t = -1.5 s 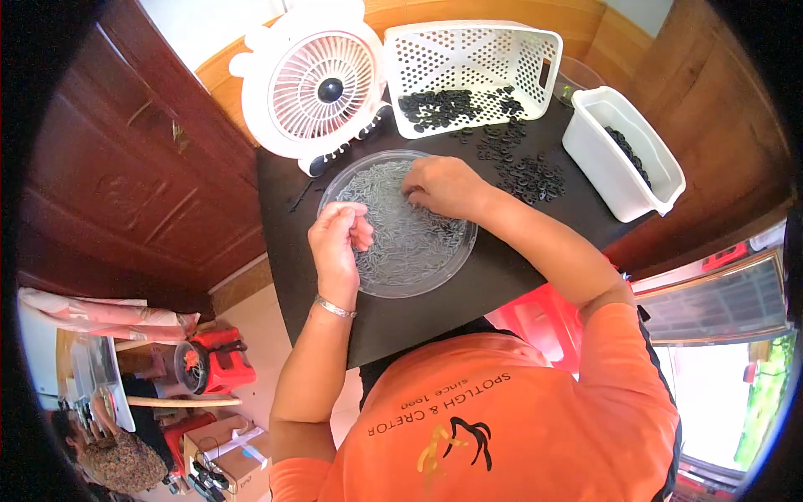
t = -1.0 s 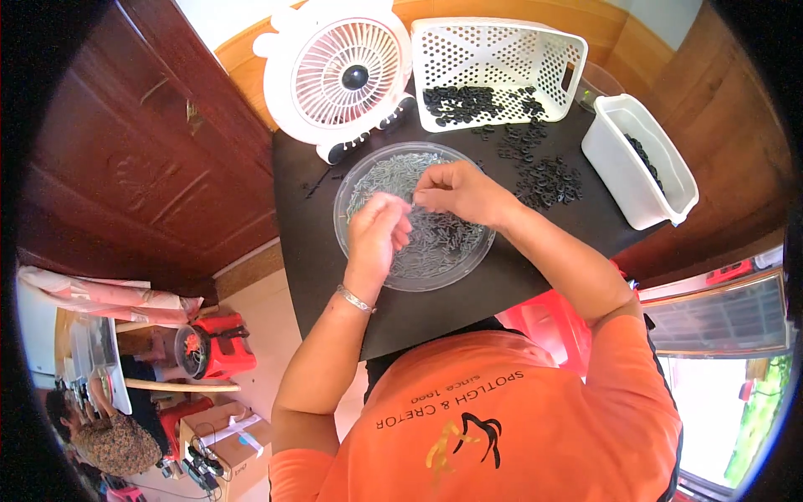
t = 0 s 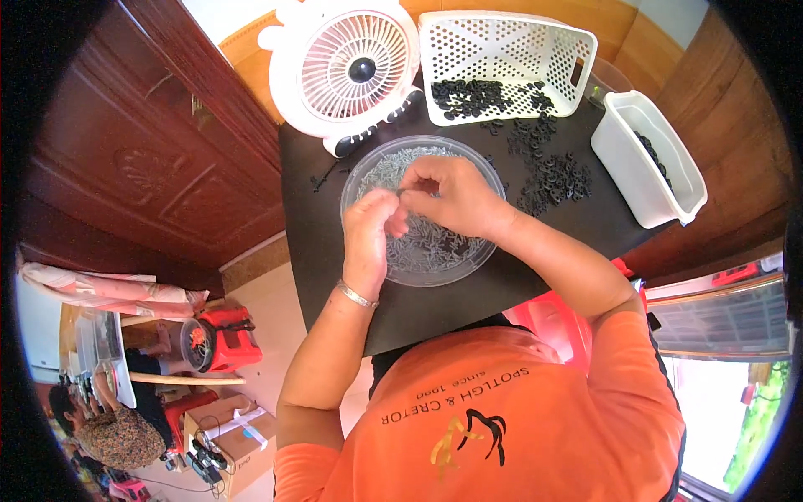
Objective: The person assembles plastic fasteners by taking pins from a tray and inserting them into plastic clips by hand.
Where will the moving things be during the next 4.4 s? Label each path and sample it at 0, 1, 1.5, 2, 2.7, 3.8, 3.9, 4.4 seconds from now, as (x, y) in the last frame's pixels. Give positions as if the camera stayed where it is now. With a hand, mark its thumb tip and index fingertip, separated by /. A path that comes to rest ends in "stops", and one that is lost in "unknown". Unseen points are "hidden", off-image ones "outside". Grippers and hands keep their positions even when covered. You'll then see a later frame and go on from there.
black plastic clip base: (397, 193) (381, 191) (399, 195) (416, 204) (405, 200) (401, 206) (401, 205) (394, 196)
left hand: (388, 196)/(401, 205) (383, 194)/(385, 206) (397, 200)/(402, 206) (415, 209)/(417, 212) (400, 202)/(403, 211) (406, 209)/(409, 219) (401, 207)/(405, 218) (393, 199)/(396, 209)
right hand: (409, 201)/(412, 191) (430, 194)/(431, 187) (423, 179)/(432, 183) (413, 193)/(423, 202) (423, 195)/(427, 190) (415, 204)/(419, 198) (416, 203)/(420, 200) (507, 116)/(505, 109)

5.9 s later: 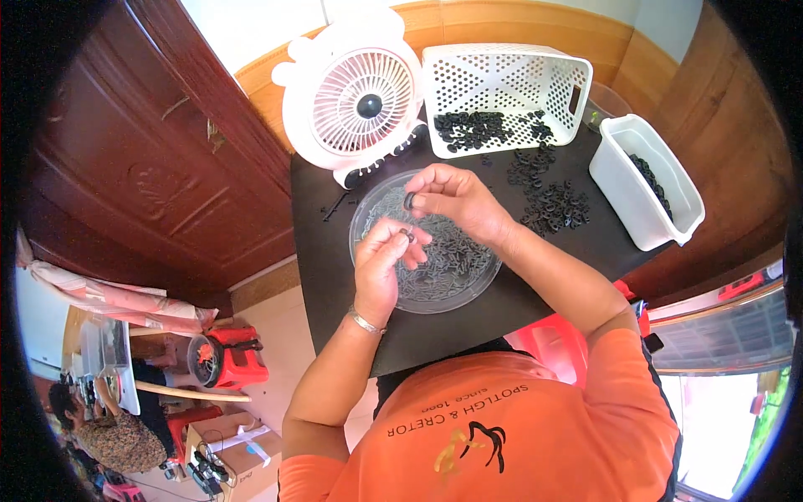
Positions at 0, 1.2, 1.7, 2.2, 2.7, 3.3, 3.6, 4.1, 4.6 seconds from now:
black plastic clip base: (409, 236) (394, 228) (399, 230) (398, 229) (401, 230) (405, 236) (406, 238) (425, 214) hidden
black plastic clip cover: (409, 201) (407, 213) (406, 221) (401, 226) (403, 228) (407, 235) (407, 237) (426, 212) hidden
right hand: (417, 202)/(409, 192) (416, 222)/(403, 208) (414, 226)/(403, 215) (408, 240)/(401, 223) (412, 243)/(403, 218) (408, 250)/(401, 230) (409, 250)/(403, 234) (436, 219)/(437, 202) (587, 150)/(588, 141)

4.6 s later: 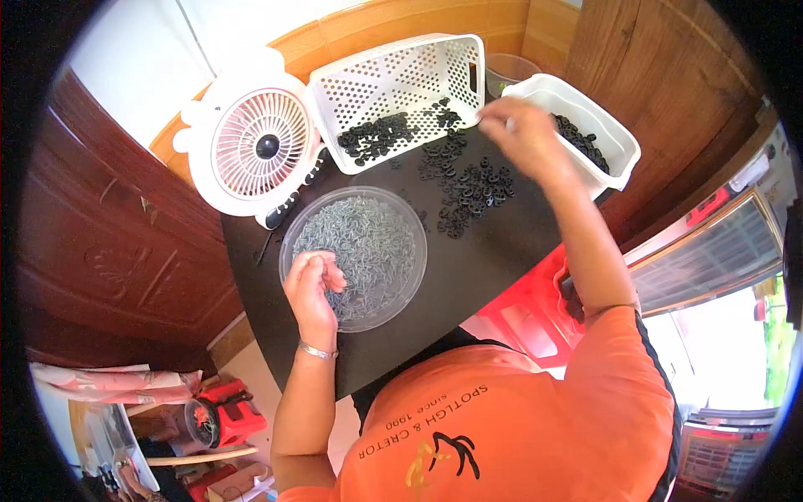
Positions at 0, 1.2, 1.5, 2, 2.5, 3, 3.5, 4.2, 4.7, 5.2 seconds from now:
black plastic clip base: hidden hidden (336, 252) (321, 255) (306, 250) (307, 252) (303, 251) (347, 258) (336, 256) (344, 264)
left hand: (315, 257)/(331, 258) (319, 255)/(334, 257) (329, 255)/(344, 260) (321, 260)/(336, 255) (302, 258)/(314, 258) (303, 254)/(312, 259) (302, 254)/(313, 259) (348, 267)/(347, 264) (338, 264)/(339, 263) (345, 271)/(348, 274)
right hand: (491, 125)/(490, 115) (420, 187)/(418, 181) (350, 253)/(347, 245) (330, 262)/(325, 257) (317, 259)/(318, 250) (324, 250)/(320, 240) (352, 245)/(350, 238) (339, 247)/(352, 249) (343, 242)/(357, 252) (342, 256)/(358, 264)

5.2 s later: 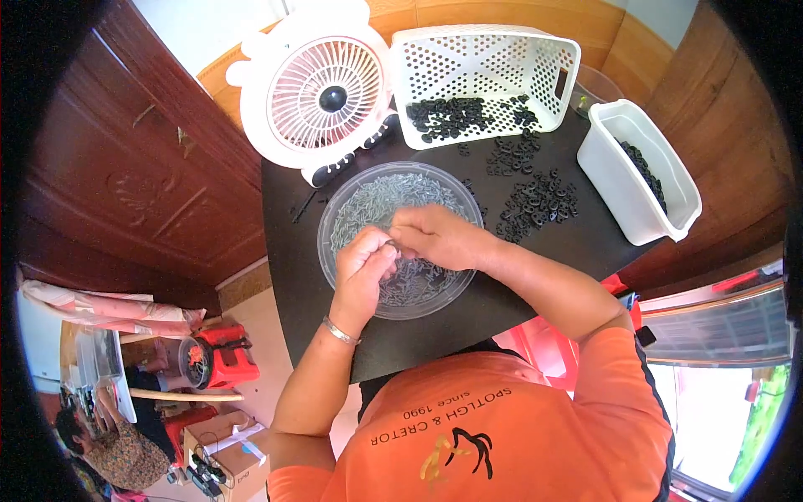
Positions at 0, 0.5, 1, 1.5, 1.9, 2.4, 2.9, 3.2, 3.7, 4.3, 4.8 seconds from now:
black plastic clip base: (391, 243) (397, 246) (392, 245) (376, 237) (380, 232) (386, 236) (389, 240) (387, 240) (388, 240) (387, 248) (369, 237)
left hand: (392, 251)/(394, 255) (396, 251)/(397, 254) (390, 250)/(393, 256) (370, 238)/(381, 246) (379, 234)/(384, 242) (384, 238)/(389, 249) (389, 241)/(391, 253) (384, 243)/(390, 254) (386, 243)/(392, 256) (386, 247)/(392, 259) (367, 238)/(377, 245)
right hand: (393, 235)/(406, 247) (401, 237)/(406, 246) (396, 235)/(404, 246) (392, 239)/(395, 239) (402, 224)/(408, 222) (400, 235)/(404, 229) (404, 238)/(408, 232) (402, 241)/(407, 235) (399, 237)/(406, 231) (394, 243)/(399, 242) (453, 175)/(463, 167)

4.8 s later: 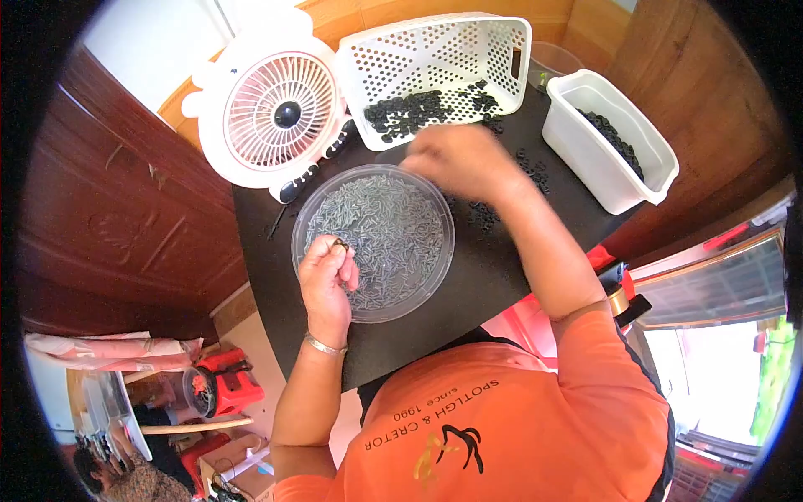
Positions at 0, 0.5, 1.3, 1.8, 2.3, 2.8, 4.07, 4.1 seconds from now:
right hand: (417, 171)/(427, 161) (492, 159)/(499, 147) (364, 225)/(345, 218) (362, 222)/(344, 215) (367, 232)/(362, 224) (365, 229)/(358, 220) (358, 256)/(348, 226) (358, 256)/(348, 226)

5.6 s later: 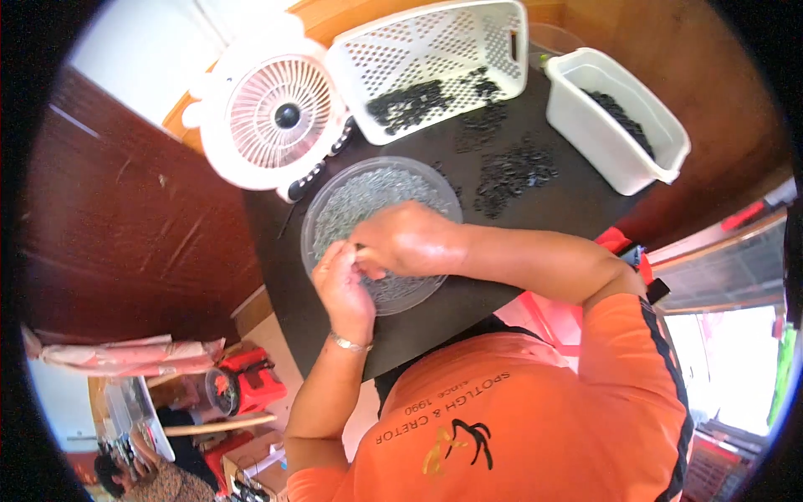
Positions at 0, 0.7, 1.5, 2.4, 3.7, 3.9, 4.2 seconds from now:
black plastic clip base: hidden hidden hidden (333, 229) (355, 234) stops
left hand: (346, 244)/(364, 251) (339, 235)/(357, 239) (329, 232)/(346, 233) (332, 234)/(344, 241) (350, 239)/(365, 242) stops
right hand: (368, 258)/(374, 253) (541, 96)/(540, 82) (451, 162)/(452, 152) (387, 234)/(380, 225) (363, 227)/(370, 230) (366, 223)/(375, 224) (366, 223)/(380, 222)

